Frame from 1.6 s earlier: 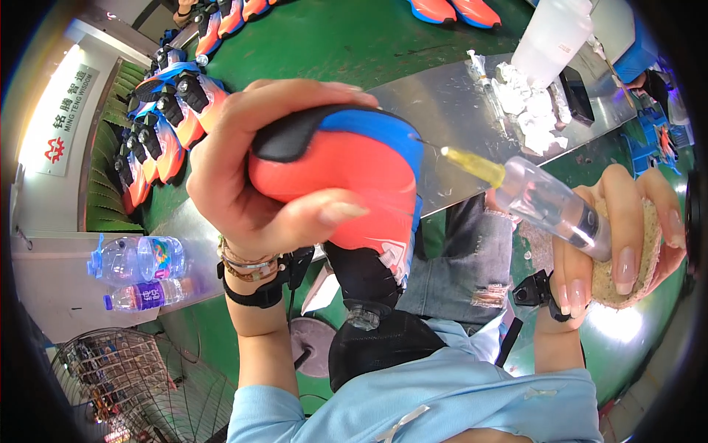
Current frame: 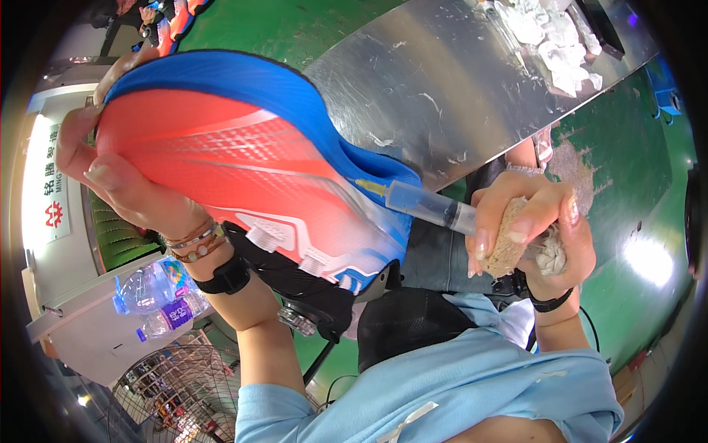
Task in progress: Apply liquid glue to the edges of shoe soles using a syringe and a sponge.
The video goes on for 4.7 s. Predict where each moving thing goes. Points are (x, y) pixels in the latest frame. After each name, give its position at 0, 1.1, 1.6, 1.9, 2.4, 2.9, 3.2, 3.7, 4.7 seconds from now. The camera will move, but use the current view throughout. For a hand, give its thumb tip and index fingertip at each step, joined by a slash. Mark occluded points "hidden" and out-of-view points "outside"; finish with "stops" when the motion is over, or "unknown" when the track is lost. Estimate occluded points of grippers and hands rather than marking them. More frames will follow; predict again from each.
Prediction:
clear syringe with yellow needle: (426, 205) (423, 174) (395, 178) (395, 208) (434, 263) (525, 265) (541, 249) (532, 230) (605, 173)
tan sponge: (507, 238) (454, 214) (426, 213) (433, 237) (472, 307) (569, 346) (573, 337) (544, 328) (602, 234)
coral and blue sneaker: (260, 177) (279, 153) (295, 194) (334, 224) (336, 220) (375, 194) (390, 182) (382, 140) (219, 84)
left hand: (84, 164)/(95, 103) (191, 150)/(190, 137) (241, 270)/(257, 261) (342, 308)/(346, 274) (365, 308)/(388, 259) (421, 243)/(440, 163) (438, 207)/(448, 132) (415, 141)/(443, 118) (207, 103)/(241, 97)
right hand: (588, 197)/(521, 240) (502, 183)/(442, 203) (485, 177)/(417, 194) (504, 194)/(424, 216) (560, 273)/(476, 298) (643, 341)/(579, 380) (641, 344)/(587, 364) (603, 369)/(535, 355) (628, 289)/(623, 234)

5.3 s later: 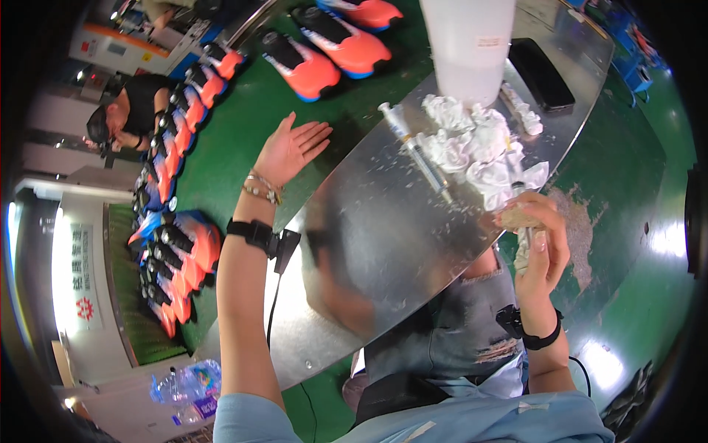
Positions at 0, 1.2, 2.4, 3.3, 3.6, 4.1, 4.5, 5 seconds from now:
clear syringe with yellow needle: (520, 197) hidden (393, 417) (355, 362) (377, 364) (399, 353) (379, 337) (348, 339)
tan sponge: (520, 216) (502, 231) outside (405, 385) (421, 386) (437, 374) (412, 359) (376, 354)
coral and blue sneaker: (301, 66) (308, 360) outside (270, 332) (278, 307) (287, 300) (295, 301) (298, 321)
left hand: (292, 112)/(318, 123) (276, 409)/(275, 394) outside/(199, 324) (169, 309)/(184, 257) (165, 280)/(185, 248) (187, 264)/(208, 245) (210, 292)/(232, 276) (257, 383)/(269, 374)
right hand: (538, 234)/(523, 212) (536, 227)/(502, 210) unknown

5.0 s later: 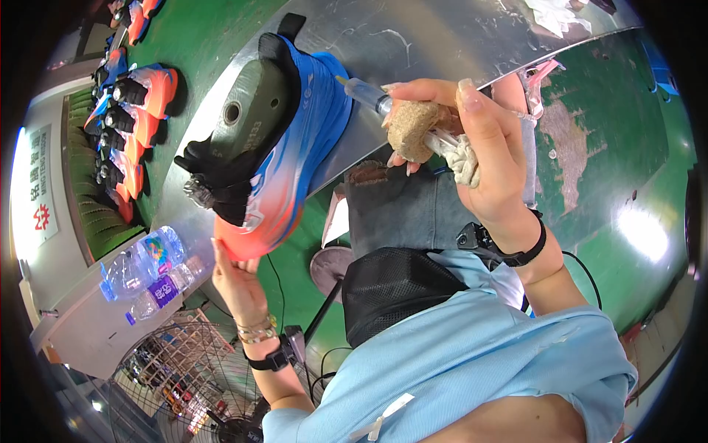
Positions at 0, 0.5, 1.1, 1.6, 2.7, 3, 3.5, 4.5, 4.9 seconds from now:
clear syringe with yellow needle: (370, 97) (367, 130) (399, 209) (523, 205) (509, 176) (504, 171) (592, 141) (577, 23) (595, 41)
tan sponge: (415, 128) (417, 155) (461, 272) (582, 311) (529, 307) (524, 283) (591, 239) (588, 49) (603, 65)
coral and blue sneaker: (271, 150) (305, 166) (300, 169) (339, 117) (331, 57) (327, 44) (242, 40) (154, 75) (154, 75)
left hand: (213, 244)/(229, 231) (306, 272)/(311, 232) (340, 271)/(366, 198) (388, 185)/(417, 95) (360, 68)/(405, 63) (356, 55)/(402, 59) (238, 64)/(253, 44) outside (226, 36)/(250, 30)
right hand: (475, 87)/(398, 99) (483, 107)/(398, 112) (577, 240)/(462, 252) (656, 320)/(617, 323) (586, 365)/(528, 332) (569, 338)/(510, 302) (602, 310)/(578, 242) (607, 65)/(584, 35) (632, 84)/(596, 37)

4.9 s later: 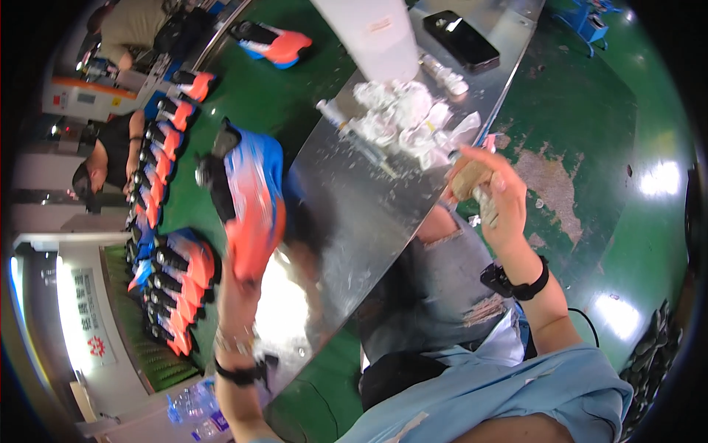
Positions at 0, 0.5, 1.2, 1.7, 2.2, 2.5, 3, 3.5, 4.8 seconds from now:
clear syringe with yellow needle: (456, 161) (406, 248) (282, 415) (285, 395) (294, 367) (290, 340) (292, 340) (321, 333) (306, 333)
tan sponge: (470, 179) (437, 155) outside outside (339, 427) (333, 370) (329, 354) (357, 342) (333, 342)
coral and blue sneaker: (246, 199) (300, 369) (217, 406) (219, 397) (203, 387) (197, 369) (214, 346) (252, 320) (304, 337)
left hand: (226, 252)/(241, 238) (281, 419)/(281, 403) (243, 420)/(176, 369) (265, 419)/(181, 364) (239, 416)/(158, 337) (198, 381)/(137, 325) (170, 338)/(136, 310) (154, 291)/(141, 267) (316, 396)/(327, 383)
right hand: (503, 174)/(460, 149) (465, 146)/(437, 116) outside outside outside (360, 352)/(327, 386) (361, 328)/(322, 342) (377, 315)/(344, 328) (340, 324)/(315, 315)

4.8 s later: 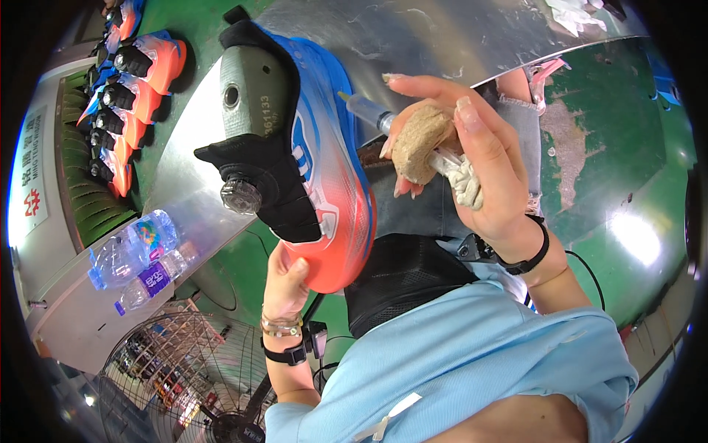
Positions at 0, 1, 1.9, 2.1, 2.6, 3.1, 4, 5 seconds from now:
clear syringe with yellow needle: (371, 112) (553, 176) (558, 119) (548, 120) (536, 131) (636, 101) (613, 35) (621, 38)
tan sponge: (421, 142) (619, 278) (606, 238) (594, 242) (562, 237) (636, 174) (630, 71) (588, 40)
coral and blue sneaker: (299, 161) (347, 100) (340, 58) (336, 36) (331, 35) (253, 17) (151, 29) (151, 29)
left hand: (295, 255)/(308, 237) (396, 161)/(431, 90) (391, 51)/(428, 26) (396, 28)/(427, 28) (395, 16)/(433, 30) (250, 7)/(283, 4) unknown
right hand: (475, 103)/(395, 90) (682, 278)/(687, 219) (669, 271)/(661, 219) (653, 290)/(646, 219) (616, 279)/(588, 227) (662, 241)/(661, 160) (659, 101)/(627, 60) (620, 52)/(592, 20)

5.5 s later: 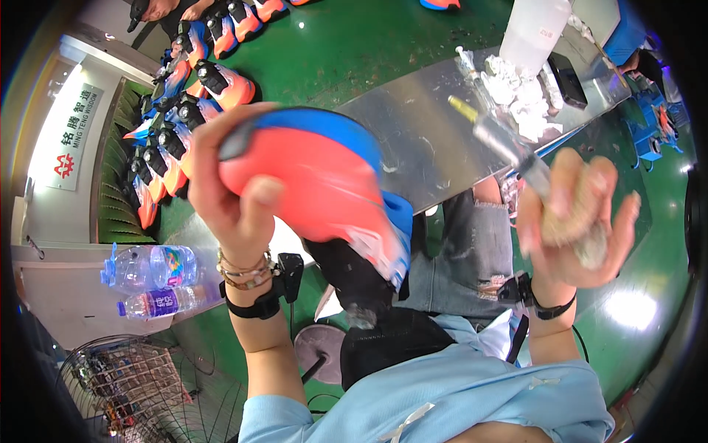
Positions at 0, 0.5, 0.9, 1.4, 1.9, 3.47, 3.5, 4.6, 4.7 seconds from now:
clear syringe with yellow needle: (509, 146) (500, 193) (495, 198) (445, 183) (413, 202) (391, 194) (390, 195) (481, 233) (492, 229)
tan sponge: (570, 216) (601, 228) (590, 231) (517, 210) (468, 221) (417, 217) (417, 216) (525, 268) (536, 264)
coral and blue sneaker: (326, 199) (351, 183) (345, 174) (320, 152) (311, 164) (297, 234) (301, 235) (377, 209) (384, 201)
left hand: (270, 175)/(233, 110) (387, 249)/(312, 98) (370, 249)/(289, 86) (315, 193)/(268, 80) (258, 128)/(192, 87) (233, 283)/(243, 274) (242, 290)/(255, 279) (409, 259)/(424, 222) (414, 244)/(430, 207)
right hand: (634, 199)/(595, 177) (654, 189)/(631, 230) (638, 178)/(626, 247) (567, 177)/(531, 202) (510, 190)/(462, 204) (447, 196)/(406, 200) (447, 194)/(406, 198) (571, 248)/(524, 232) (585, 244)/(542, 231)

